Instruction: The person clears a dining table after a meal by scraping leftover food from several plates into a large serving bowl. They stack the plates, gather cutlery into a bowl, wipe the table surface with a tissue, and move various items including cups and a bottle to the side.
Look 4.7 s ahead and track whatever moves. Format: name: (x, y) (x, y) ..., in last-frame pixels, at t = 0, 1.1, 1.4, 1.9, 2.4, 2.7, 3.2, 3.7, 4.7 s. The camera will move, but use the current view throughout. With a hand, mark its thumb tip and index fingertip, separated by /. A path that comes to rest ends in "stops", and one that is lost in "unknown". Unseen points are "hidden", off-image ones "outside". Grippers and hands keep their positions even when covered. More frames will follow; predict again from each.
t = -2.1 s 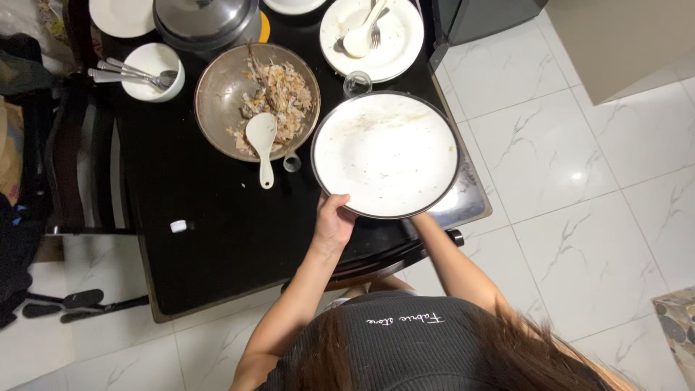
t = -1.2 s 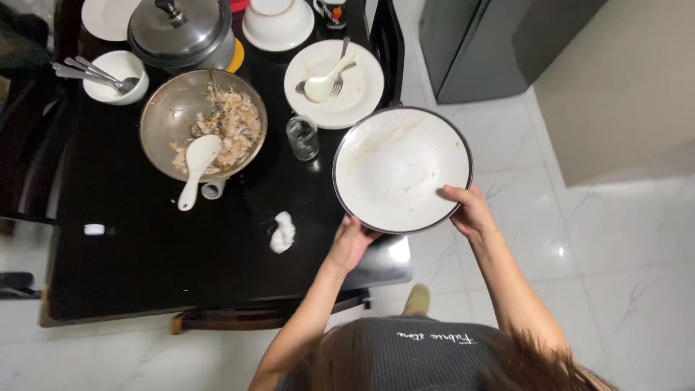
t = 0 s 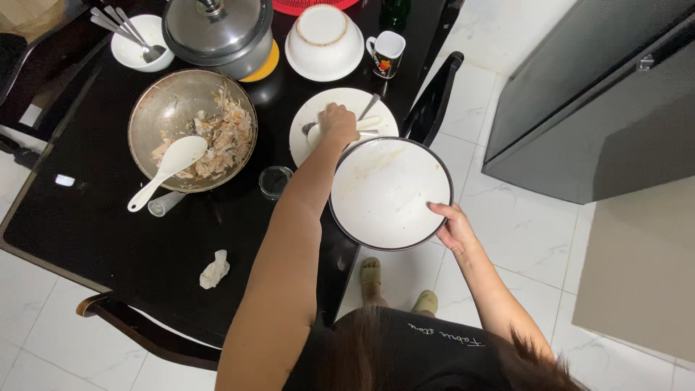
white plate with dark rim: (391, 193) (342, 140) (343, 141) (337, 143) stops
crumpled white tissue: (214, 270) (214, 270) (214, 270) (214, 270) (214, 270) (207, 274) (169, 253) (211, 203) (209, 234)
left hand: (356, 138)/(348, 126) (366, 139)/(369, 139) (363, 140)/(369, 133) (341, 264)/(339, 242) (194, 369)/(180, 354) (75, 385)/(65, 370) (37, 323)/(27, 308) (56, 233)/(56, 221) (88, 152)/(86, 140)
right hand: (433, 205)/(424, 196) (373, 158)/(372, 157) (373, 165)/(377, 165) (395, 215)/(397, 201) (240, 311)/(240, 296) (199, 280)/(193, 271) (160, 258)/(154, 254) (196, 200)/(197, 192) (181, 237)/(182, 235)

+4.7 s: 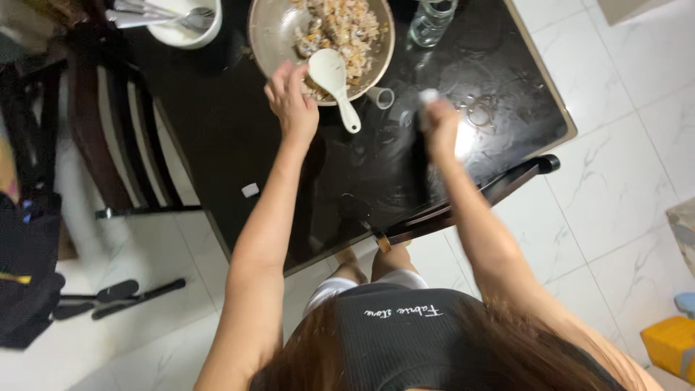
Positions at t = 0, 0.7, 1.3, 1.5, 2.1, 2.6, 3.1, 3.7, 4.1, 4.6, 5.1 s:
crumpled white tissue: (429, 100) (514, 94) (552, 76) (439, 76) (410, 101) (459, 113) (382, 113) (280, 168) (361, 181) (241, 78) (198, 51)
small white bottle cap: (251, 190) (267, 183) (396, 158) (419, 129) (456, 62) stops
left hand: (304, 97)/(307, 73) (276, 179)/(267, 163) (408, 165)/(412, 156) (431, 134)/(433, 115) (462, 66)/(459, 46) (441, 124)/(451, 106) (234, 190)/(236, 177) (213, 201)/(212, 192) (190, 209)/(186, 197) (153, 139)/(147, 124) (123, 122)/(121, 108)
right hand: (424, 110)/(421, 110) (504, 98)/(505, 97) (545, 75)/(550, 73) (445, 88)/(441, 82) (433, 101)/(430, 94) (464, 119)/(463, 106) (377, 119)/(375, 109) (288, 174)/(280, 170) (348, 187)/(349, 192) (233, 84)/(237, 87) (198, 68)/(188, 46)

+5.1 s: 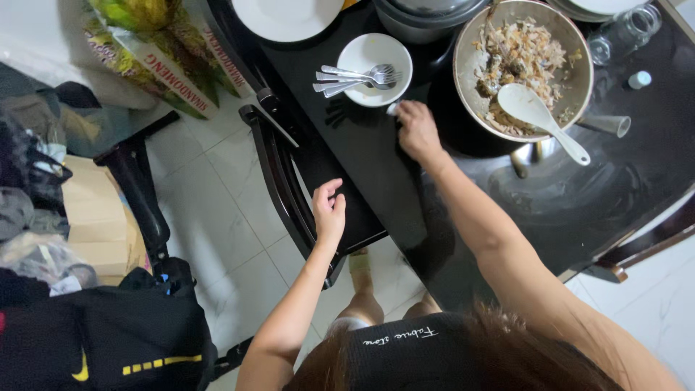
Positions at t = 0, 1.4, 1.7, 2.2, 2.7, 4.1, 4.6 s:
crumpled white tissue: (393, 110) (535, 109) (453, 177) (476, 158) (439, 163) (332, 58) (457, 29)
small white bowl with cutlery: (375, 70) (376, 165) (366, 180) (362, 195) (372, 209) (407, 174) (414, 167)
left hand: (343, 193)/(340, 180) (357, 190)/(351, 166) (347, 206)/(340, 181) (344, 221)/(338, 195) (357, 239)/(346, 212) (380, 181)/(381, 158) (325, 105)/(319, 104)
right hand: (407, 127)/(398, 108) (540, 115)/(539, 107) (458, 194)/(458, 179) (470, 162)/(477, 156) (439, 184)/(435, 172) (345, 71)/(337, 61) (460, 52)/(465, 41)

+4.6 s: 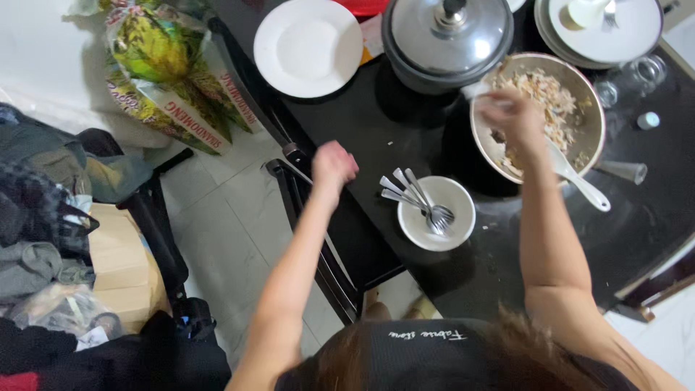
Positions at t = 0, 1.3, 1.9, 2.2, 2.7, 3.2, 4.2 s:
crumpled white tissue: (476, 91) (447, 137) (463, 243) (533, 298) outside outside outside
small white bowl with cutlery: (437, 213) (437, 213) (440, 214) (505, 258) outside outside (665, 183)
plain white plate: (307, 48) (303, 154) (360, 230) (417, 244) outside outside outside
left hand: (350, 161)/(344, 160) (274, 221)/(271, 190) (309, 291)/(309, 249) (359, 311)/(358, 262) outside/(587, 346) outside outside
right hand: (480, 112)/(484, 101) (451, 129)/(460, 135) (464, 231)/(459, 231) (536, 285)/(524, 284) outside outside outside

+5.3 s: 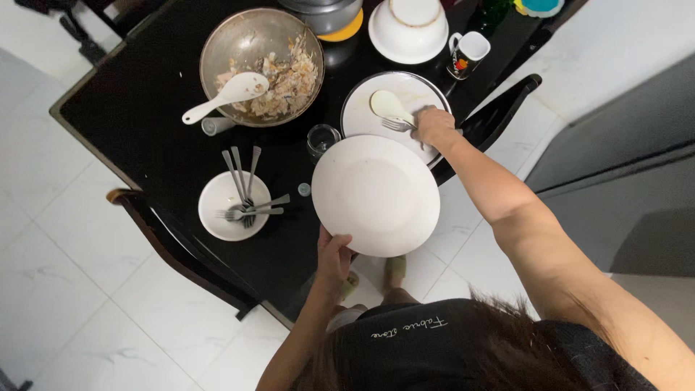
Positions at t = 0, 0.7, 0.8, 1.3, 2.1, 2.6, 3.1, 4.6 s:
white ladle, fork and spoon bunch: (402, 115) (410, 88) (407, 95) (392, 111) (254, 201) (424, 92) stops
crumpled white tissue: hidden (458, 120) (456, 126) (392, 157) (288, 206) (308, 204) (326, 201) hidden
small white bowl with cutlery: (235, 205) (235, 205) (235, 205) (235, 205) (240, 205) (244, 215) (240, 226) (388, 119)
plain white plate: (376, 195) (398, 133) (397, 127) (399, 125) stops
left hand: (348, 236)/(341, 207) (388, 175)/(372, 157) (389, 169)/(373, 153) (395, 174)/(382, 182) (262, 228)/(231, 228) (264, 243)/(248, 229) (259, 256)/(239, 248) (423, 126)/(389, 142)
right hand: (413, 137)/(422, 125) (442, 112)/(438, 107) (443, 120)/(436, 116) (429, 137)/(427, 132) (276, 207)/(271, 194) (273, 186)/(270, 183) (312, 194)/(299, 180) outside

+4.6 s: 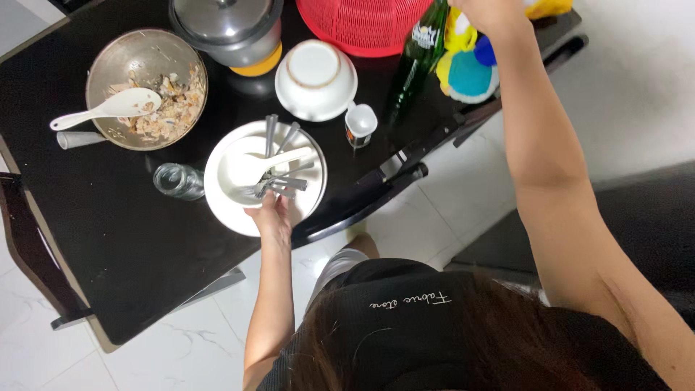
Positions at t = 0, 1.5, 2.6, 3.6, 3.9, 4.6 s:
crumpled white tissue: hidden (495, 3) hidden (511, 54) (486, 100) (309, 147)
yellow plastic cup: (460, 33) (460, 33) (460, 33) (477, 24) (440, 78) (164, 285)
blue plastic cup: (485, 51) (485, 51) (497, 25) (501, 58) (470, 110) (207, 247)
left hand: (270, 192)/(245, 196) (455, 7)/outside outside (506, 61)/(488, 28) (478, 105)/(463, 79) (212, 276)/(182, 277)
right hand: (454, 1)/outside outside (506, 38)/(501, 3) (493, 37)/(489, 32) (462, 90)/(451, 86) (287, 135)/(283, 143)

